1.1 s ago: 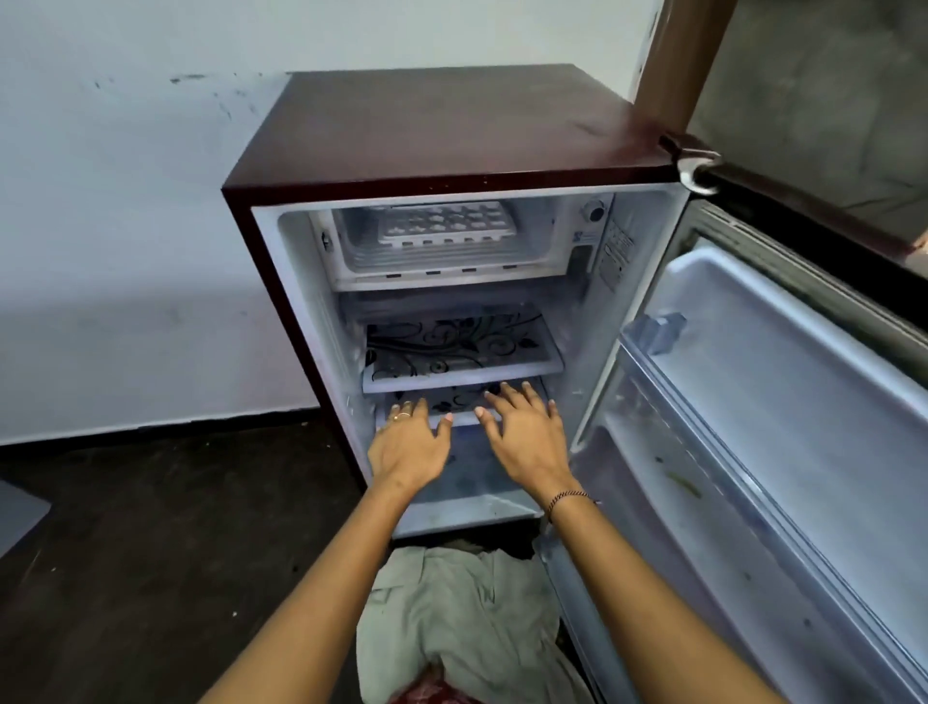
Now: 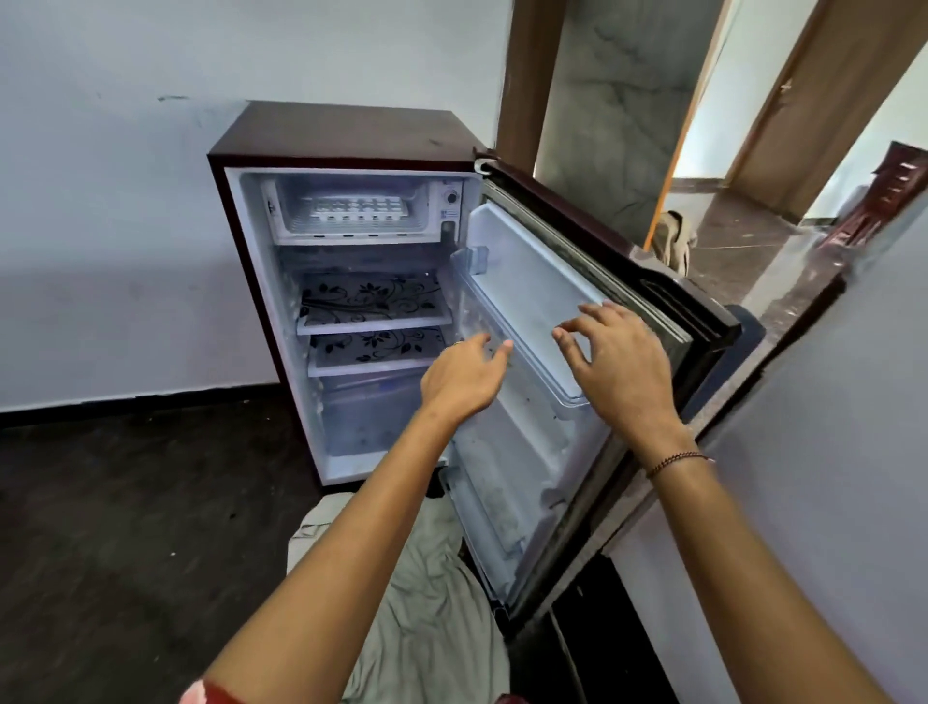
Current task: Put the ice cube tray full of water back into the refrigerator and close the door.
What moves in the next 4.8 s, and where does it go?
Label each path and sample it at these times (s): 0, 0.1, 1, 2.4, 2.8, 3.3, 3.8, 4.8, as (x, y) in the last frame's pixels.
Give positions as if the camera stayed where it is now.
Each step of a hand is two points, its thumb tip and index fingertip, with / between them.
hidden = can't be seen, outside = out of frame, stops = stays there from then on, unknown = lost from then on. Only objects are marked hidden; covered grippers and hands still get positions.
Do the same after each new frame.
maroon refrigerator door: (548, 389) (553, 396) (578, 386) (412, 348) (382, 328) (366, 292) (367, 276) (372, 270)
left hand: (508, 335)/(487, 326) (543, 326)/(517, 315) (673, 279)/(659, 259) (327, 266)/(320, 243) (279, 263)/(245, 227) (259, 254)/(204, 265) (241, 235)/(262, 267) (241, 218)/(264, 262)
right hand: (561, 329)/(566, 330) (598, 324)/(603, 322) (691, 282)/(680, 264) (361, 257)/(350, 233) (292, 238)/(297, 211) (265, 257)/(279, 232) (252, 281)/(245, 293) (250, 319)/(252, 306)

